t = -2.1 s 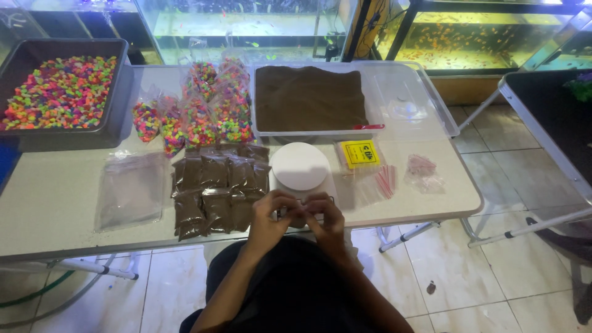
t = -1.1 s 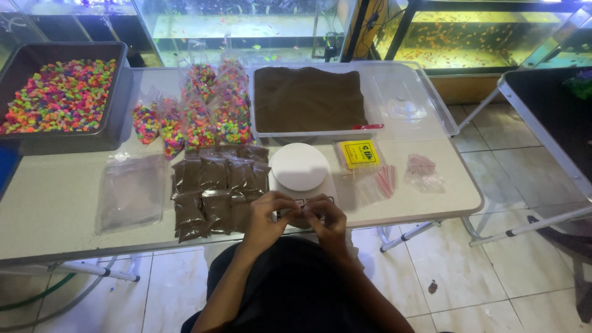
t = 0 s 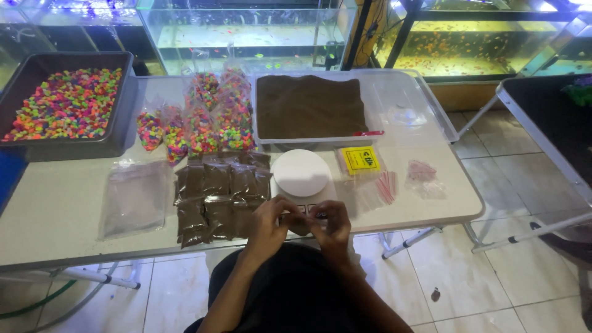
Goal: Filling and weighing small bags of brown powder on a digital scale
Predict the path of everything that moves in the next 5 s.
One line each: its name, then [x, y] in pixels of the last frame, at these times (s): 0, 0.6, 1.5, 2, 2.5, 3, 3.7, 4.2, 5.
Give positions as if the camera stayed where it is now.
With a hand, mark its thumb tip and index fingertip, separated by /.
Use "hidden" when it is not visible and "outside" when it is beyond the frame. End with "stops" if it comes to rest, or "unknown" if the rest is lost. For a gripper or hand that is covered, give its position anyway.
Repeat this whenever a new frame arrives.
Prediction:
small zip bag of brown powder: [300, 224] [293, 224] [291, 161] [299, 166] [300, 168] [300, 168] [305, 167] [262, 166] [255, 164]
left hand: [298, 214]/[300, 215] [288, 207]/[288, 210] [301, 175]/[281, 142] [298, 196]/[294, 179] [238, 192]/[232, 178] [248, 195]/[242, 183] [309, 175]/[310, 174] [267, 176]/[272, 169] [282, 213]/[282, 201]
right hand: [305, 219]/[322, 209] [312, 217]/[331, 209] [301, 177]/[309, 167] [350, 194]/[358, 188] [365, 194]/[367, 191] [365, 193]/[368, 191] [366, 195]/[369, 194] [366, 194]/[368, 193] [369, 202]/[371, 197]

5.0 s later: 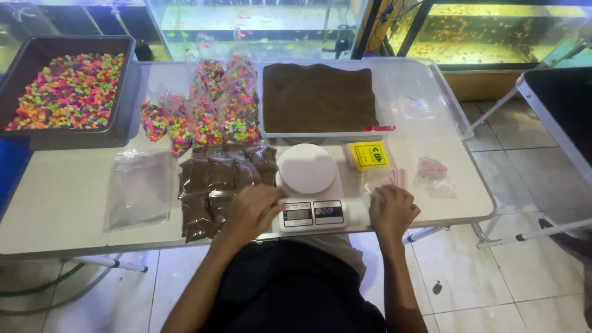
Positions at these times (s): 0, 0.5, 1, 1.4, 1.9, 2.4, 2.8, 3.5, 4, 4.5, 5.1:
small clear zip bag: hidden hidden [395, 180] [385, 176] [387, 180] [389, 182] [395, 183] [308, 220] [306, 226] [306, 223] [296, 224]
left hand: [286, 208]/[286, 196] [275, 218]/[277, 208] [284, 220]/[284, 212] [296, 222]/[297, 211] [286, 214]/[288, 208] [287, 213]/[290, 208] [287, 215]/[290, 209] [307, 216]/[305, 213] [306, 223]/[307, 225] [294, 214]/[303, 216] [301, 218]/[290, 219]
right hand: [375, 198]/[377, 192] [386, 191]/[387, 189] [394, 181]/[399, 184] [381, 175]/[392, 175] [386, 183]/[400, 168] [397, 188]/[402, 169] [405, 187]/[408, 169] [313, 225]/[313, 211] [310, 228]/[311, 216] [312, 228]/[314, 213] [301, 239]/[299, 233]

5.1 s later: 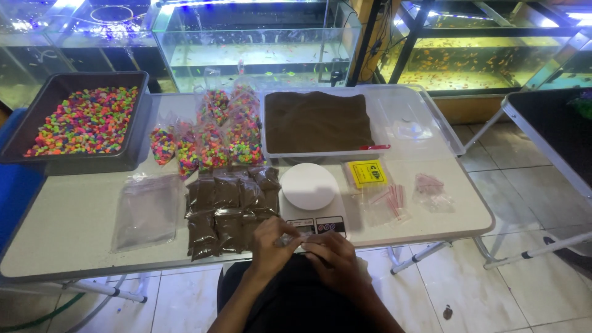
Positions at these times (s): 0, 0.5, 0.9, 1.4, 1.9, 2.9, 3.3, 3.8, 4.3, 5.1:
small clear zip bag: [302, 240] [299, 239] [300, 241] [303, 241] hidden hidden [305, 214] [285, 146] [276, 142] [282, 123]
red plastic spoon: [375, 146] [375, 146] [375, 146] [375, 146] [375, 146] [375, 146] [375, 146] [371, 148] [365, 144] [324, 124]
left hand: [306, 235]/[296, 236] [305, 232]/[298, 234] [299, 232]/[304, 227] [303, 237]/[307, 226] [311, 243]/[318, 231] [311, 259]/[317, 241] [313, 226]/[316, 204] [287, 147]/[290, 138] [253, 125]/[280, 130] [294, 131]/[284, 111]
right hand: [307, 253]/[305, 247] [304, 253]/[302, 239] [304, 253]/[301, 240] [301, 264]/[301, 245] [306, 262]/[312, 248] [303, 276]/[295, 253] [313, 235]/[302, 217] [373, 140]/[376, 135] [374, 143]/[376, 139] [324, 121]/[325, 120]

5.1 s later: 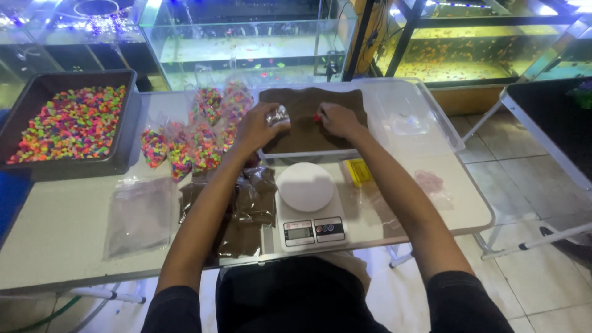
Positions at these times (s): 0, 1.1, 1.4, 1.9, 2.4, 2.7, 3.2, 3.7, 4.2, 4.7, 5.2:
small clear zip bag: [277, 117] [286, 118] [293, 118] [300, 116] [283, 105] [277, 106] [272, 107] [288, 117] [298, 118] stops
red plastic spoon: [320, 117] [324, 112] [322, 112] [307, 112] [329, 109] [334, 123] [324, 124] [322, 111] [308, 114] stops
left hand: [290, 126]/[279, 106] [297, 127]/[285, 108] [304, 128]/[294, 109] [307, 122]/[302, 106] [279, 99]/[290, 95] [263, 94]/[274, 86] [278, 107]/[271, 93] [300, 128]/[288, 107] [306, 124]/[299, 108] [304, 118]/[301, 105] [303, 118]/[307, 109]
right hand: [321, 115]/[321, 114] [321, 109]/[325, 111] [318, 111]/[319, 112] [311, 113]/[313, 108] [334, 108]/[337, 103] [339, 124]/[342, 117] [328, 128]/[329, 120] [322, 111]/[321, 111] [308, 116]/[309, 110] [317, 110]/[314, 105] [316, 113]/[312, 107]

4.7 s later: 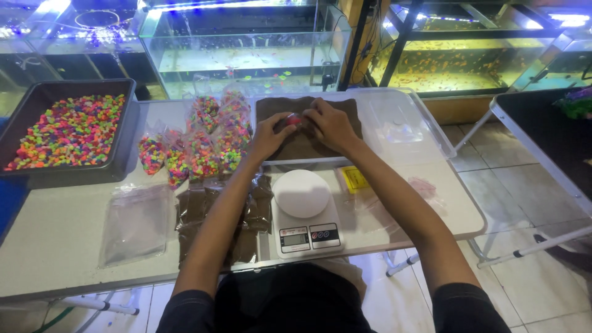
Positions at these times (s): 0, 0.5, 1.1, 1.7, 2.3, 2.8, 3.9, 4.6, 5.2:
small clear zip bag: [289, 124] [291, 126] [291, 126] [310, 126] [311, 124] [298, 120] [272, 121] [283, 123] [288, 123]
red plastic spoon: [295, 120] [297, 121] [298, 123] [315, 117] [317, 114] [305, 110] [309, 125] [307, 112] [296, 117]
left hand: [296, 126]/[293, 113] [295, 126]/[299, 118] [305, 135]/[298, 105] [289, 114]/[287, 119] [284, 136]/[291, 112] [313, 132]/[306, 105] [279, 124]/[275, 107] [297, 134]/[282, 110] [297, 133]/[286, 109]
right hand: [309, 118]/[305, 113] [307, 121]/[303, 115] [304, 123]/[301, 117] [318, 119]/[315, 114] [318, 115]/[318, 110] [308, 106]/[308, 103] [308, 120]/[304, 119] [318, 107]/[311, 105] [299, 114]/[295, 107]

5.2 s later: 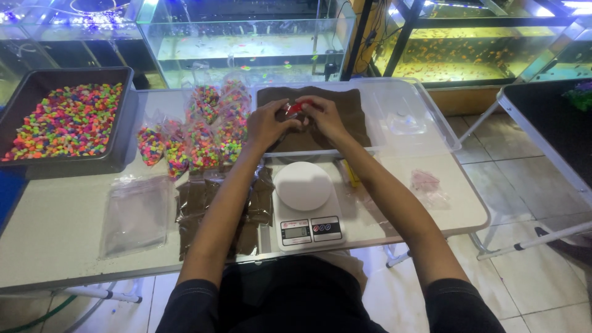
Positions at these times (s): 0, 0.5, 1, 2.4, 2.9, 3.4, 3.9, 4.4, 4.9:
small clear zip bag: [290, 114] [281, 110] [290, 118] [280, 114] [280, 110] [281, 123] [286, 117] [295, 108] [296, 107]
red plastic spoon: [298, 107] [293, 101] [296, 107] [321, 100] [294, 97] [296, 104] [293, 100] [300, 95] [302, 94]
left hand: [299, 124]/[288, 99] [295, 115]/[286, 89] [288, 97]/[304, 103] [293, 126]/[281, 100] [293, 114]/[290, 93] [275, 98]/[299, 110] [283, 99]/[289, 97] [297, 126]/[290, 94] [301, 129]/[293, 100]
right hand: [301, 104]/[297, 98] [305, 99]/[298, 98] [303, 101]/[298, 104] [331, 94]/[323, 94] [311, 95]/[302, 92] [305, 90]/[296, 95] [299, 93]/[292, 100] [299, 89]/[292, 90] [306, 81]/[300, 83]

